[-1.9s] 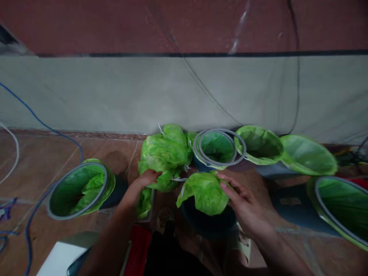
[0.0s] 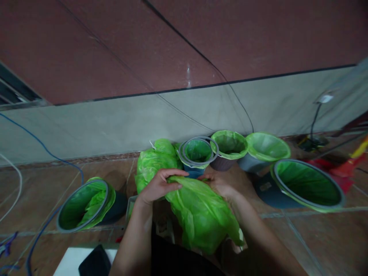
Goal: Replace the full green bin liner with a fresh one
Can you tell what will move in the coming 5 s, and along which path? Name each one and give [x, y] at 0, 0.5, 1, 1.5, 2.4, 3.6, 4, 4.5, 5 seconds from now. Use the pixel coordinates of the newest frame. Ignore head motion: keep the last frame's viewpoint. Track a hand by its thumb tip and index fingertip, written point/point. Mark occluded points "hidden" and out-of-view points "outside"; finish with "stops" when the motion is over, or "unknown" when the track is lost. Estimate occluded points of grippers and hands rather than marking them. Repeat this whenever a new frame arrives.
green plastic bin liner: [201, 215] [206, 175] [220, 177] [240, 185] [229, 155] [286, 205] [286, 201] [259, 202] [236, 217]
left hand: [183, 186]/[187, 176] [156, 180]/[162, 174] [168, 172]/[169, 169] [183, 163]/[186, 166] [168, 163]/[167, 163] [200, 182]/[206, 177] [193, 182]/[201, 186] [180, 178]/[182, 180] [179, 176]/[179, 182]
right hand: [199, 182]/[198, 180] [252, 159]/[252, 159] [255, 159]/[272, 156] [203, 175]/[207, 158] [207, 180]/[204, 182] unknown

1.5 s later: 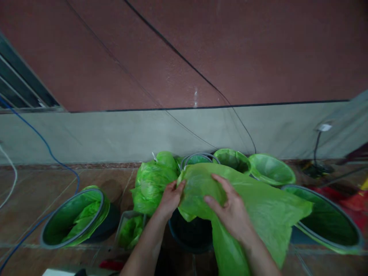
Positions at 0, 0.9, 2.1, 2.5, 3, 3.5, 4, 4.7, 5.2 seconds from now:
green plastic bin liner: [247, 211] [235, 176] [300, 241] [299, 235] [269, 233] [242, 249] [244, 257] [212, 230] [197, 234]
left hand: [188, 180]/[190, 183] [172, 178]/[171, 177] [203, 202]/[210, 198] [196, 201]/[204, 206] [182, 195]/[184, 197] [181, 193]/[180, 200] [180, 211]/[186, 204] [174, 181]/[180, 177] [174, 183]/[184, 181]
right hand: [209, 196]/[212, 177] [211, 200]/[208, 202] unknown

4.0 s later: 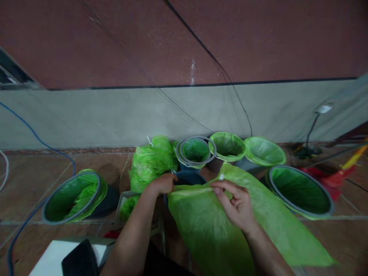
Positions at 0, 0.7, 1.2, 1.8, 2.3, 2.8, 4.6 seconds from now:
green plastic bin liner: [230, 226] [203, 205] [189, 209] [283, 154] [297, 260] outside outside
left hand: [173, 191]/[179, 184] [167, 162]/[174, 160] [167, 164]/[177, 162] [164, 139]/[169, 125] [199, 193]/[208, 188] [188, 209]/[187, 206] outside/[186, 241]
right hand: [215, 190]/[211, 189] [252, 173]/[246, 168] [217, 167]/[219, 169] outside outside unknown

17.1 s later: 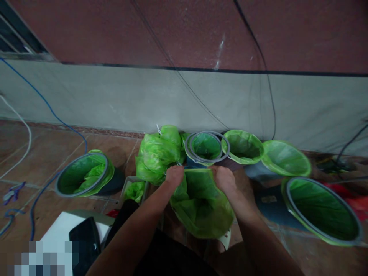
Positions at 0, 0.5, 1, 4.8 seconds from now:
green plastic bin liner: [201, 204] [196, 204] [197, 203] [192, 193]

